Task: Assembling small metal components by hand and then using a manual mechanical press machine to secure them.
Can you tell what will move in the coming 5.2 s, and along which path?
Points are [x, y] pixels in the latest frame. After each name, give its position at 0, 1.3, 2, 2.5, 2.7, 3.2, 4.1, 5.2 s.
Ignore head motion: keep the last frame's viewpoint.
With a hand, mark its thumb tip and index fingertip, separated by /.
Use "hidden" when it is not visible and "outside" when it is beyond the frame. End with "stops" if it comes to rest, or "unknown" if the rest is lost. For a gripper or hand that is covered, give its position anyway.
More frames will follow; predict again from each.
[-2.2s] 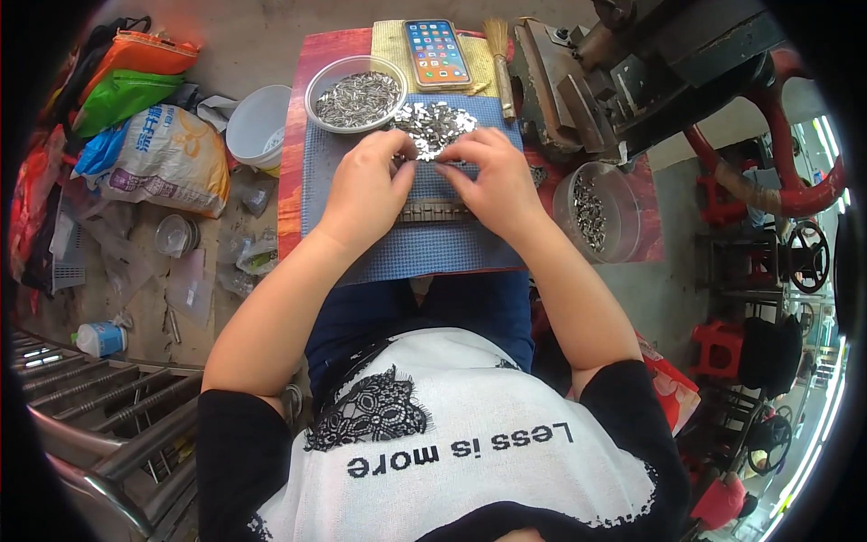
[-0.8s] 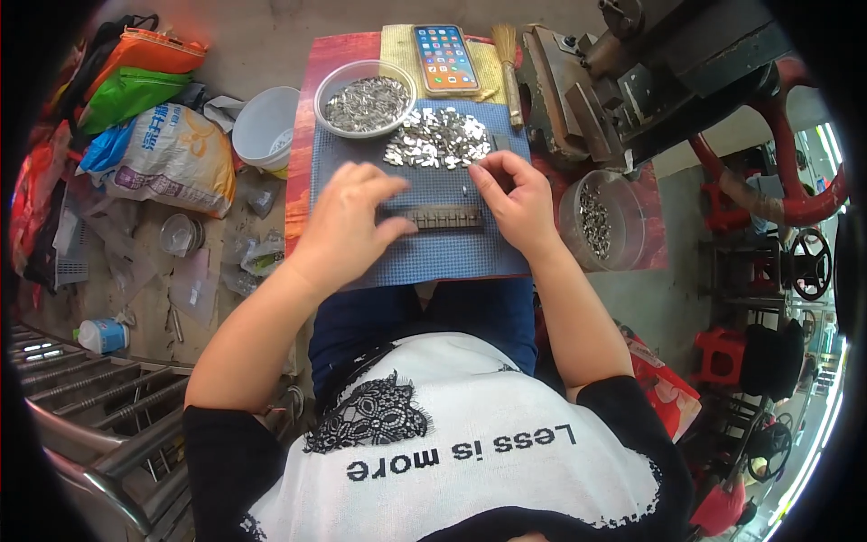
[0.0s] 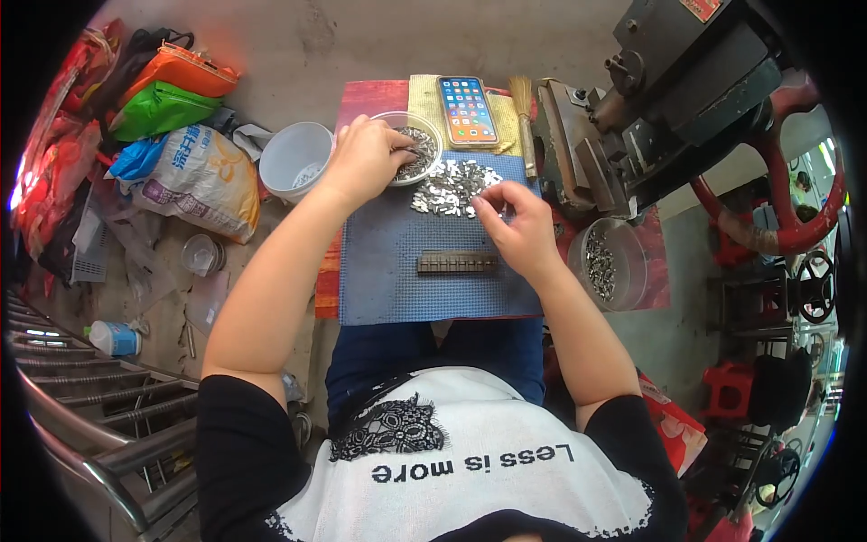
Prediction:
bunch of small metal pins: [410, 149] [397, 134] [399, 141] [397, 146] [399, 143] [398, 150] [448, 203] [492, 240]
left hand: [406, 159]/[405, 145] [404, 143]/[403, 137] [401, 154]/[397, 146] [400, 159]/[391, 149] [404, 159]/[397, 149] [401, 163]/[396, 153] [405, 255]/[397, 233] [421, 287]/[410, 267]
right hand: [474, 202]/[481, 201] [398, 133]/[408, 137] [399, 142]/[410, 147] [397, 149]/[409, 155] [400, 142]/[409, 151] [399, 148]/[408, 154] [448, 203]/[456, 201] [494, 240]/[502, 236]

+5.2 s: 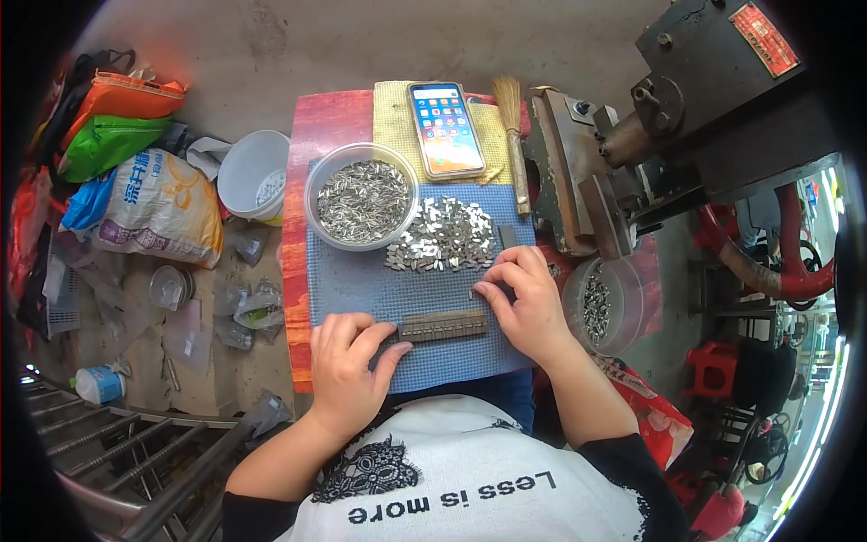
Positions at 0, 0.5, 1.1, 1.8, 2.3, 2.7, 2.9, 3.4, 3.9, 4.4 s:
bunch of small metal pins: [478, 287] [417, 309] [414, 298] [398, 303] [424, 304] [426, 303] [446, 300] [455, 301] [456, 300] [479, 298]
left hand: [404, 348]/[389, 329] [410, 341]/[393, 325] [412, 330]/[389, 310] [410, 328]/[388, 306] [413, 329]/[393, 317] stops
right hand: [480, 287]/[490, 283] [418, 312]/[426, 304] [416, 304]/[423, 294] [404, 308]/[409, 293] [426, 311]/[428, 299] [429, 310]/[438, 297] [447, 309]/[454, 295] [456, 308]/[462, 296] [458, 308]/[463, 294] [483, 305]/[484, 293]

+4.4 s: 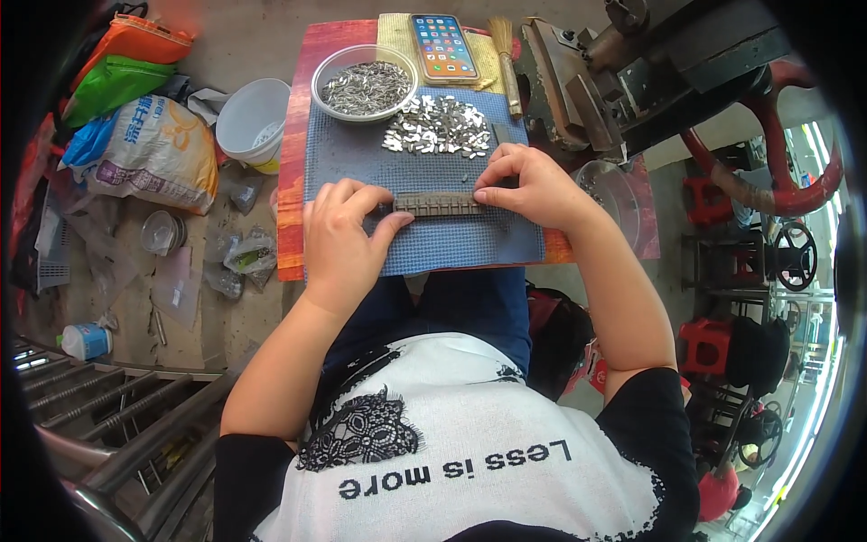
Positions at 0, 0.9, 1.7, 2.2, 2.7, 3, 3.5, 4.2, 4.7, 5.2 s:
slotted metal jig block: [438, 203] [438, 203] [434, 212] [550, 119] [581, 112] [586, 116] [591, 108] [587, 88] [596, 113] [617, 186]
flat dark metal cover bar: [504, 137] [506, 143] [435, 199] [561, 112] [590, 107] [595, 112] [601, 105] [595, 84] [608, 111] [629, 184]
red press handwheel: [764, 129] [764, 129] [764, 129] [764, 129] [764, 129] [764, 129] [774, 127] [776, 128] [781, 133] [780, 138]
sliding metal press tray: [592, 114] [592, 114] [592, 114] [592, 114] [592, 114] [592, 114] [595, 108] [588, 90] [592, 113] [586, 113]
left hand: [404, 217]/[387, 204] [400, 211]/[385, 199] [403, 212]/[391, 204] [517, 165]/[495, 88] [593, 157]/[566, 56] [591, 160]/[569, 57] [596, 150]/[560, 43] [590, 126]/[549, 26] [600, 158]/[563, 41] [596, 222]/[630, 112]
right hand: [480, 201]/[480, 190] [504, 167]/[514, 160] [457, 220]/[454, 196] [566, 148]/[572, 137] [607, 115]/[608, 115] [605, 105]/[597, 115] [739, 175]/[742, 181] [741, 173]/[749, 184] [727, 170]/[724, 175] [622, 197]/[619, 191]

